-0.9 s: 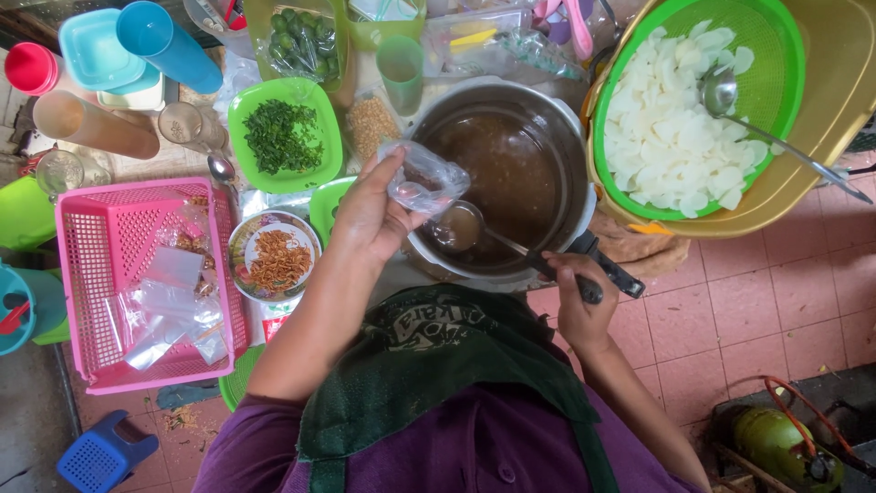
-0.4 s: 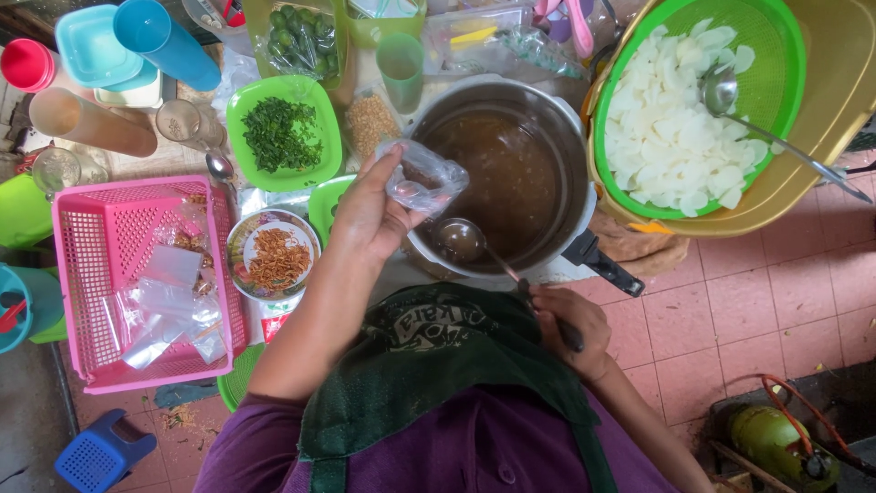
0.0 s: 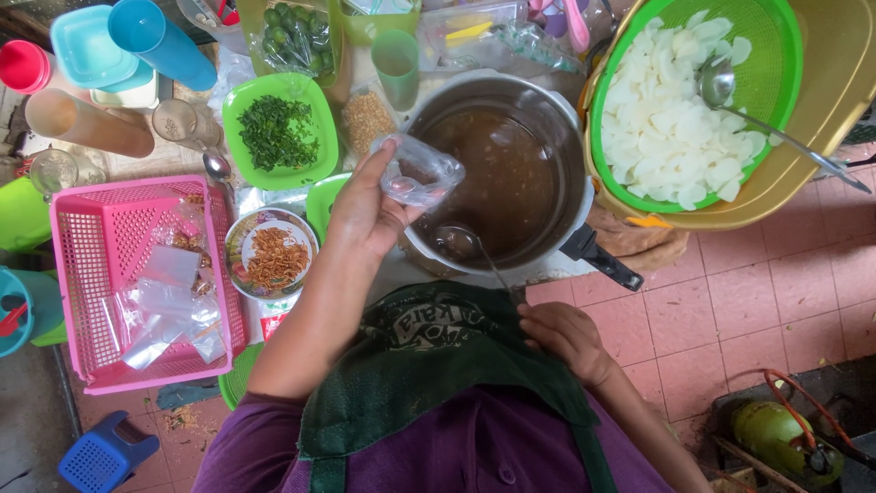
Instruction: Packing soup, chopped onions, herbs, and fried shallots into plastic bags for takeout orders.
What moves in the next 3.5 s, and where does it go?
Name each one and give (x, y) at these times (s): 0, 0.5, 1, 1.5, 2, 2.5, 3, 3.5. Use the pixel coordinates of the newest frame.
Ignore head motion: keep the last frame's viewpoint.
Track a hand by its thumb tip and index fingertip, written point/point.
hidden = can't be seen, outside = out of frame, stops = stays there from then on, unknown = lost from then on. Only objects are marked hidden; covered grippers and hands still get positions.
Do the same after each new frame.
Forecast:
small clear plastic bag: (419, 173) (416, 168) (436, 181) (444, 199) (439, 323) (534, 374) (730, 426) outside
metal ladle with black handle: (495, 271) (494, 271) (571, 235) (566, 209) (495, 222) (495, 222) (495, 222) hidden
left hand: (389, 147)/(396, 139) (383, 143)/(393, 135) (412, 154)/(424, 147) (418, 176)/(436, 167) (425, 297)/(444, 284) (533, 347)/(552, 344) (714, 406)/(716, 400) outside
right hand: (524, 336)/(526, 319) (526, 343)/(524, 322) (630, 337)/(626, 312) (604, 291)/(599, 288) (492, 297)/(488, 273) (574, 375)/(560, 359) (777, 442)/(777, 428) outside

